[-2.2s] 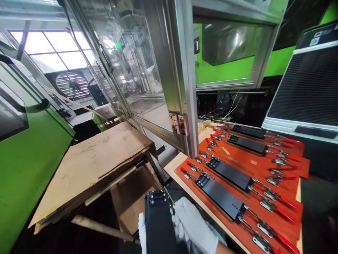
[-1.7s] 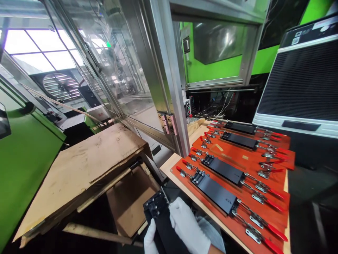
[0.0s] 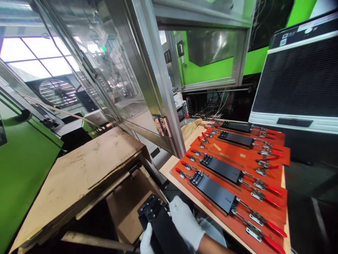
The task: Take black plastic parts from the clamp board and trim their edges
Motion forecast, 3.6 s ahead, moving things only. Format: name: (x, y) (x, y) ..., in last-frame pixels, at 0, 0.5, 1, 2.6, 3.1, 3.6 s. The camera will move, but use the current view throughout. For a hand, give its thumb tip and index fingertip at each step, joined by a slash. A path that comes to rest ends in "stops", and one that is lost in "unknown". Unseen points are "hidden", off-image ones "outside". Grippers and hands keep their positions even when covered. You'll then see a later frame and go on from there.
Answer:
black rectangular plastic part: (161, 228) (157, 212) (159, 222) hidden (154, 228) (136, 223)
thin metal trimming tool: (168, 203) (150, 228) (167, 213) (168, 211) (168, 206) (178, 223)
left hand: (152, 222)/(157, 215) (155, 217)/(158, 214) (150, 206)/(148, 198) unknown
right hand: (170, 206)/(171, 212) (156, 224)/(158, 225) (170, 218)/(169, 226) (176, 209)/(174, 218) (174, 207)/(175, 219) (185, 223)/(184, 233)

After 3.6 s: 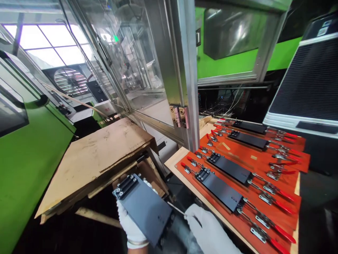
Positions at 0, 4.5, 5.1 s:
black rectangular plastic part: (144, 208) hidden (128, 203)
thin metal trimming tool: (182, 213) (181, 224) (178, 225)
right hand: (190, 214)/(188, 224) (189, 220)/(196, 234) (188, 225)/(190, 238)

